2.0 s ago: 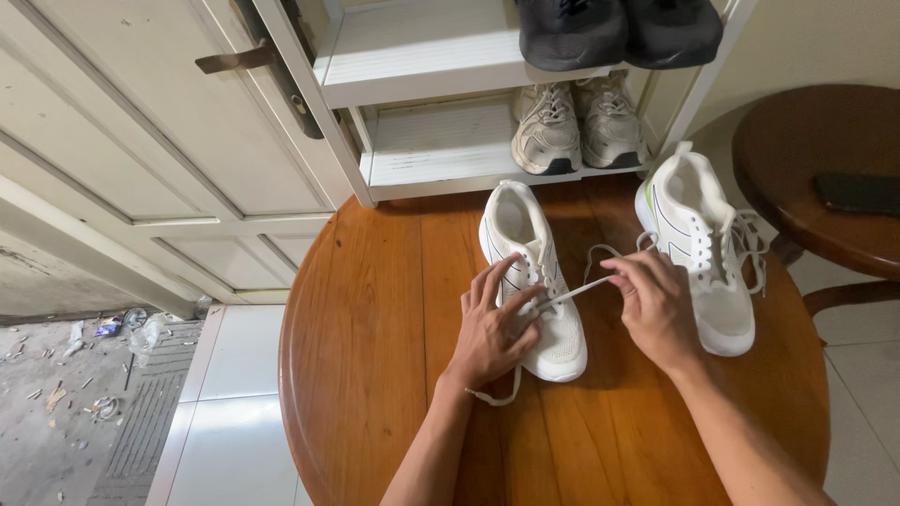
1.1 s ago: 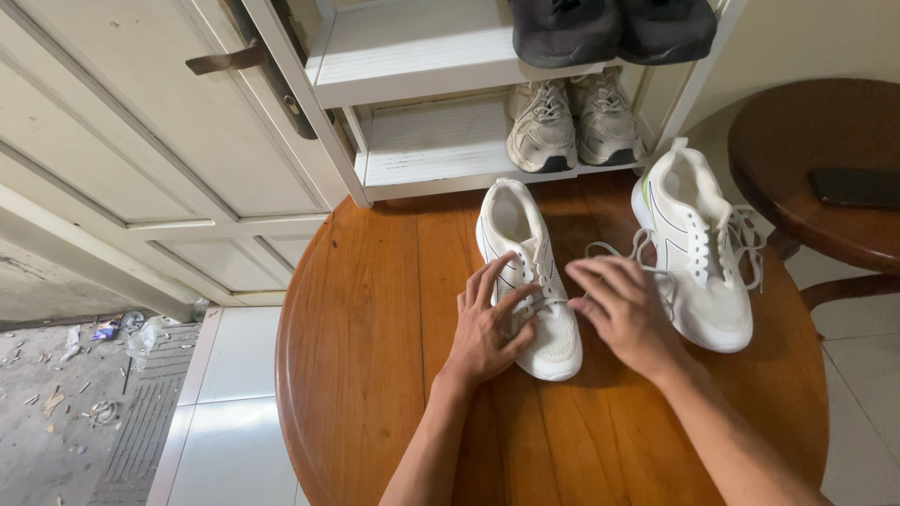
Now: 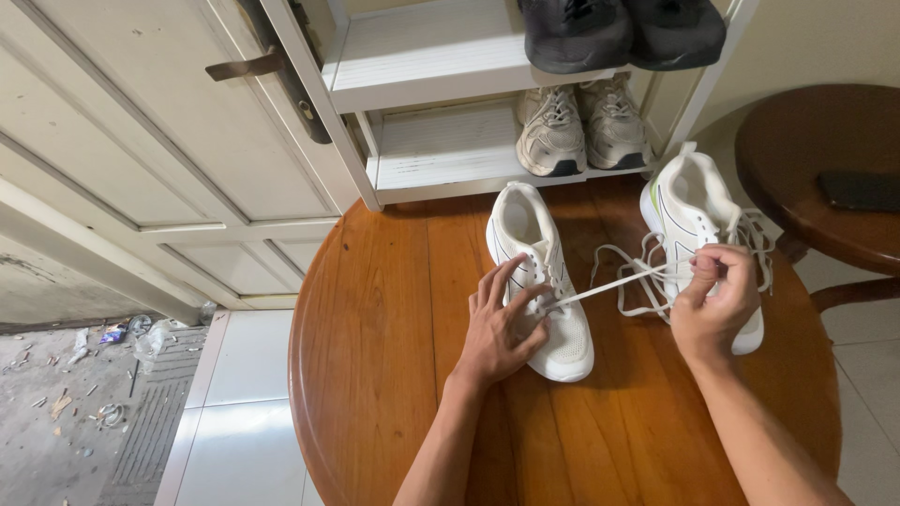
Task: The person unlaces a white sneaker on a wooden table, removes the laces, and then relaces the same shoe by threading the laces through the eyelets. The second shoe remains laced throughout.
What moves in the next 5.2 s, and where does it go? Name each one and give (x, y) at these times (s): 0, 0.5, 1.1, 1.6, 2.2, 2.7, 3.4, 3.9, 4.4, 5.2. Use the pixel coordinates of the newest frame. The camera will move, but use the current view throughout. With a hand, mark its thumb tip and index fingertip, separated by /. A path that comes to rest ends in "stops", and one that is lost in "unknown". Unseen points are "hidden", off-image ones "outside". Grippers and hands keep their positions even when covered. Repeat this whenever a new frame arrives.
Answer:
white sneaker: (540, 280) (538, 281) (538, 280) (538, 275) (538, 275) (538, 275) (503, 283) (500, 280) (448, 279) (376, 281)
white shoelace: (640, 277) (626, 259) (599, 282) (580, 343) (548, 300) (458, 278) (494, 296) (450, 335) (400, 350) (345, 273)
left hand: (543, 330)/(549, 292) (539, 331)/(545, 292) (547, 324)/(545, 289) (603, 361)/(579, 292) (512, 294)/(538, 313) (465, 280)/(467, 293) (523, 300)/(482, 283) (526, 311)/(493, 258) (481, 328)/(441, 268) (380, 266)/(324, 249)
right hand: (704, 250)/(709, 258) (599, 303)/(606, 271) (615, 313)/(612, 283) (588, 347)/(577, 310) (584, 317)/(576, 299) (539, 348)/(538, 329) (533, 355)/(533, 295) (528, 370)/(525, 293) (528, 366)/(520, 299) (520, 366)/(510, 309)

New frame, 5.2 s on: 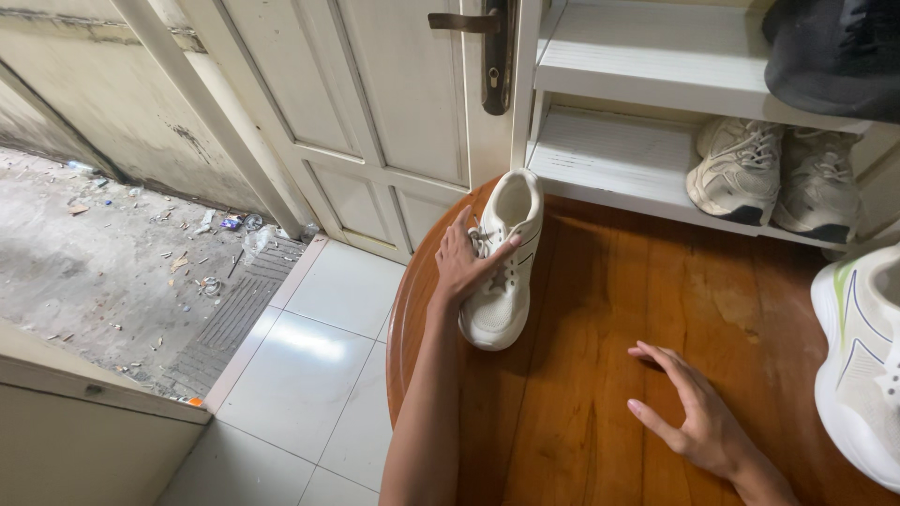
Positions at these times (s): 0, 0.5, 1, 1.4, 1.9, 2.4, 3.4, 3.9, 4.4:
white shoelace: (478, 242) (473, 260) stops
white sneaker: (865, 358) (865, 358) (865, 358) (865, 358) (865, 358) (865, 358) (865, 358) (841, 387) (688, 378)
left hand: (516, 248)/(462, 210) (531, 242)/(492, 195) (685, 394)/(684, 327) (690, 386)/(679, 324) (693, 386)/(679, 321) (694, 385)/(680, 320) (684, 384)/(671, 320) (688, 385)/(673, 322) (711, 386)/(707, 312)
right hand: (632, 406)/(640, 344) (621, 401)/(625, 349) (689, 368)/(719, 323) (693, 367)/(723, 327) (680, 357)/(711, 313) (682, 360)/(709, 316) (882, 350)/outside (832, 393)/(887, 367) (688, 395)/(713, 356)

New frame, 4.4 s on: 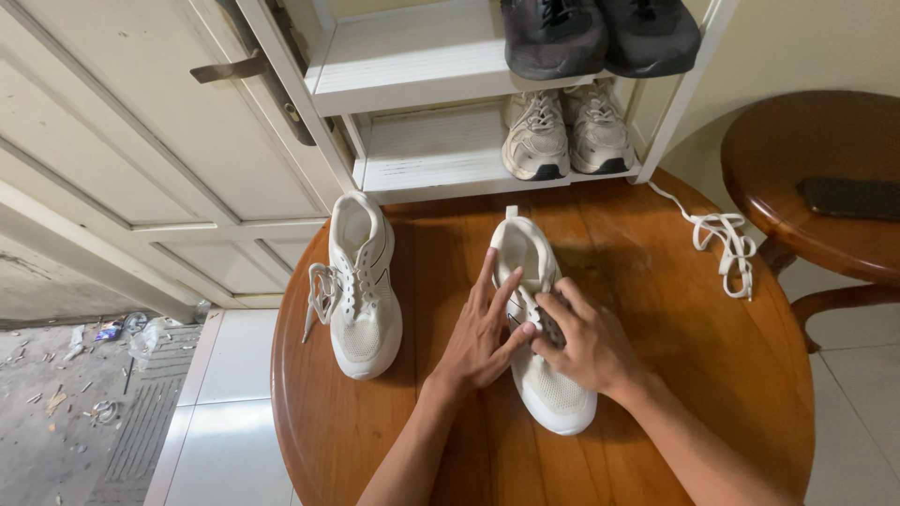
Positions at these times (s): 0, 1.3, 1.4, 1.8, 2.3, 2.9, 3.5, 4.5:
white sneaker: (539, 323) (538, 294) (539, 292) (546, 302) (553, 303) (545, 298) (537, 306) (532, 308)
left hand: (536, 325)/(518, 265) (523, 340)/(487, 284) (525, 350)/(491, 279) (523, 349)/(496, 284) (528, 329)/(503, 302) (523, 308)/(492, 287) (507, 309)/(502, 313) (499, 305)/(499, 312)
right hand: (534, 339)/(543, 298) (555, 301)/(553, 275) (555, 297)/(556, 277) (567, 297)/(574, 304) (585, 287)/(587, 298) (586, 286)/(581, 288) (523, 326)/(558, 310) (559, 301)/(557, 294)

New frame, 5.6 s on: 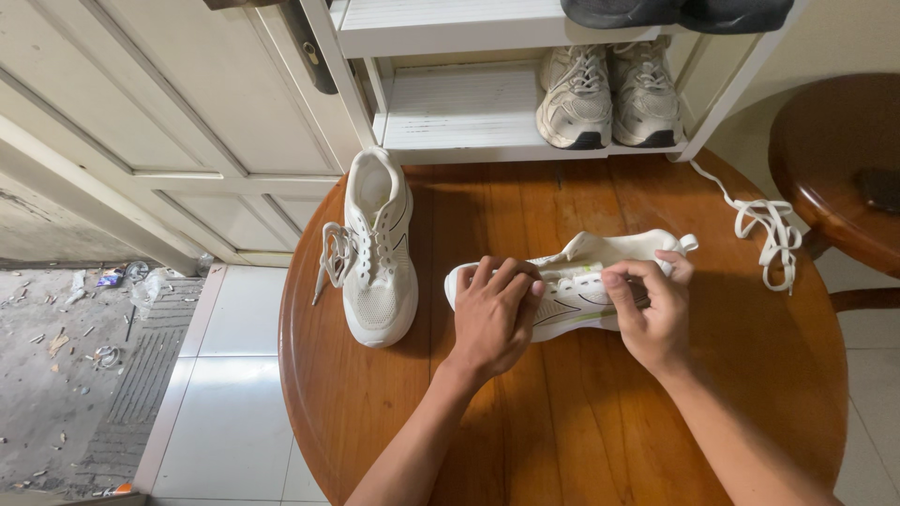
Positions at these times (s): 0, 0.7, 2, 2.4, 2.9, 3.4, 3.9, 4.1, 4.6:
white sneaker: (567, 290) (568, 290) (582, 301) (579, 292) (565, 285) (557, 262) (591, 267) (591, 269) (601, 263)
left hand: (540, 284)/(534, 290) (534, 283)/(532, 289) (544, 310)/(546, 284) (597, 334)/(592, 312) (551, 288)/(539, 269) (530, 265)/(518, 280) (539, 281)/(543, 294) (529, 275)/(535, 292) (554, 283)/(558, 286)
right hand: (604, 279)/(608, 276) (602, 278)/(599, 273) (591, 289)/(595, 253) (571, 332)/(575, 242) (606, 348)/(593, 251) (594, 302)/(595, 249) (633, 282)/(658, 255) (620, 300)/(649, 266) (632, 293)/(655, 243)

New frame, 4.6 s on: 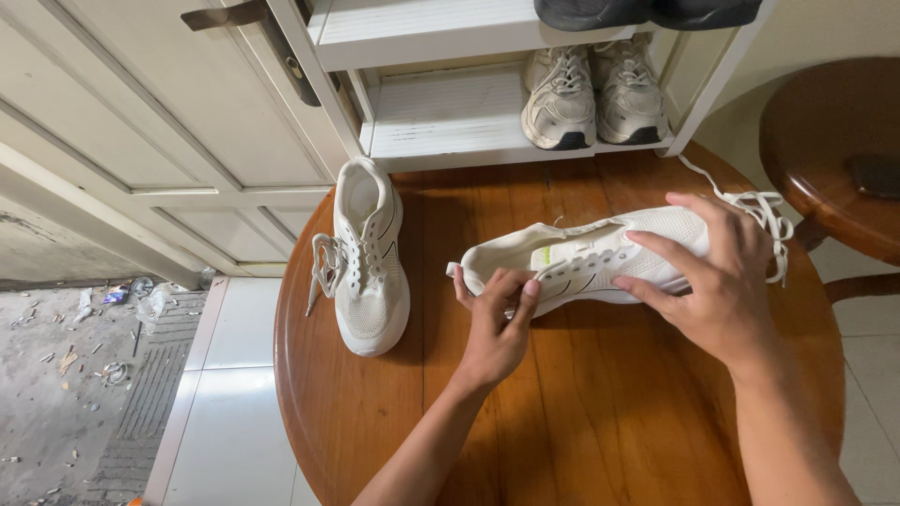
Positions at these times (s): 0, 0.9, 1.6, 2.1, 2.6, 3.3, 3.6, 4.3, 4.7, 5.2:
white sneaker: (584, 261) (577, 267) (581, 264) (581, 261) (536, 262) (560, 316) stops
left hand: (536, 283)/(543, 285) (529, 278)/(538, 290) (531, 281)/(536, 281) (547, 289)/(529, 270) (507, 264)/(497, 231) (541, 281)/(526, 265) (534, 283)/(516, 261) (509, 292)/(511, 286) (498, 297)/(509, 276) (500, 306)/(532, 263)
right hand: (616, 290)/(636, 239) (611, 299)/(627, 269) (612, 294)/(626, 260) (608, 287)/(629, 255) (582, 310)/(605, 289) (570, 288)/(559, 269) (579, 282)/(570, 273) (610, 287)/(616, 269) (615, 289)/(614, 270) (598, 293)/(557, 258)

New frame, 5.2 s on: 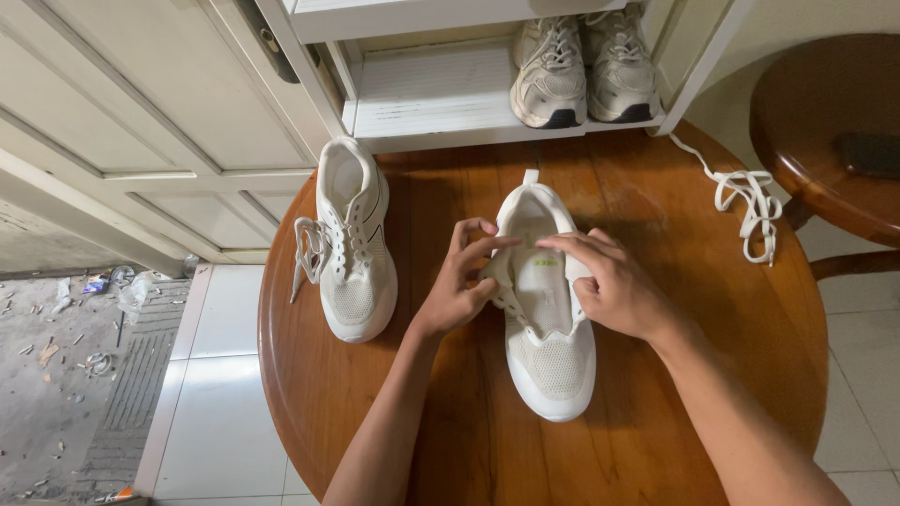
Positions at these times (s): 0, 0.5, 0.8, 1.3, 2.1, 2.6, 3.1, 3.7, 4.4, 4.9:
white sneaker: (543, 298) (546, 301) (546, 300) (545, 303) (548, 301) (547, 300) (548, 302) (548, 302) (546, 283) (588, 233)
left hand: (486, 290)/(519, 247) (493, 291)/(520, 258) (495, 291)/(522, 262) (495, 290)/(513, 273) (514, 281)/(514, 267) (506, 265)/(521, 257) (521, 278)/(510, 232) (529, 284)/(521, 252) (537, 300)/(529, 243) (512, 281)/(499, 232)
right hand: (586, 276)/(545, 241) (572, 288)/(550, 284) (586, 301)/(560, 301) (577, 317)/(551, 304) (548, 287)/(552, 274) (548, 306)/(537, 278) (590, 254)/(578, 243) (552, 280)/(557, 254) (556, 271)/(568, 245) (597, 224)/(619, 224)

